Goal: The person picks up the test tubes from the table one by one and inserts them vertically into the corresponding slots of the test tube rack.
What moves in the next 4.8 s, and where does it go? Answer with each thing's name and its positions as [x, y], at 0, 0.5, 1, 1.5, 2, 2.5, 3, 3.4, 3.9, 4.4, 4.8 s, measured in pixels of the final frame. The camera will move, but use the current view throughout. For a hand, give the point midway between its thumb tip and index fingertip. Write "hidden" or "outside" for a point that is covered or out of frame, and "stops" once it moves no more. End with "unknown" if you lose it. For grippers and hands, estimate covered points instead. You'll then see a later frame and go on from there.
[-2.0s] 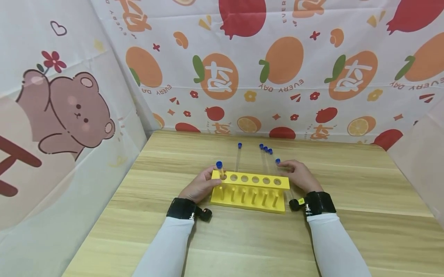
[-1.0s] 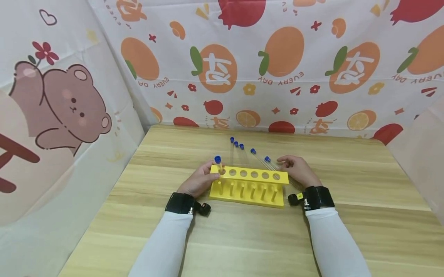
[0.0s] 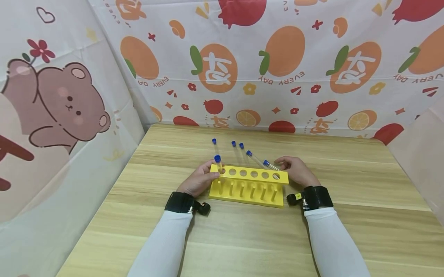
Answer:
clear test tube with blue cap: [281, 172] [286, 171] [289, 172] [291, 172] [291, 173] [293, 172] [294, 165] [299, 157] [311, 153] [273, 158] [262, 159]
right hand: [265, 168] [268, 163] [272, 157] [276, 155] [277, 156] [280, 154] [286, 148] [290, 139] [279, 145] [239, 160] [221, 168]

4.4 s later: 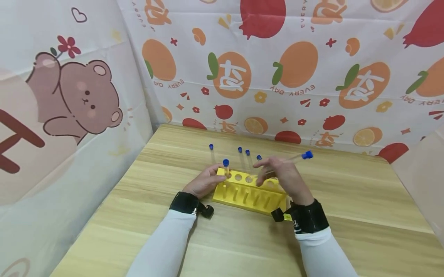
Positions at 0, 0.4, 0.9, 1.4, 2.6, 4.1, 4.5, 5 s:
clear test tube with blue cap: [283, 164] [271, 165] [271, 163] [261, 172] [254, 175] [255, 170] [249, 167] [245, 166]
right hand: [250, 164] [231, 171] [233, 167] [228, 169] [221, 173] [226, 172] [225, 166] [224, 165]

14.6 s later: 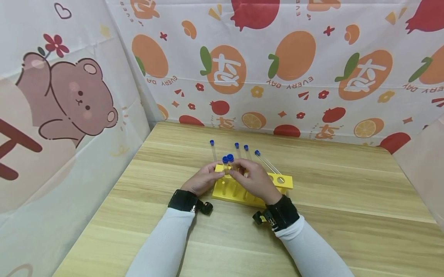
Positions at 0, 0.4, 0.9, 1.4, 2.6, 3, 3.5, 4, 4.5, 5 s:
right hand: [217, 171] [217, 171] [217, 171] [218, 172] [221, 172] [220, 173] [219, 172] [219, 171] [219, 170] [233, 162]

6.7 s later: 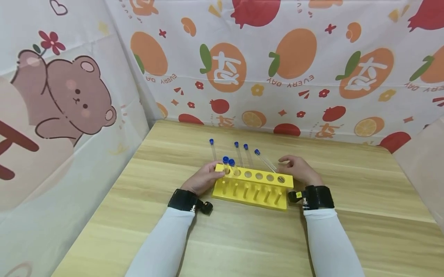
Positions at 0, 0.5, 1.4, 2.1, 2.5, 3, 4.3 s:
clear test tube with blue cap: [269, 164] [269, 164] [272, 162] [288, 145] [292, 140] [274, 150] [278, 160]
right hand: [267, 166] [267, 169] [270, 171] [281, 157] [266, 150] [246, 161] [243, 161]

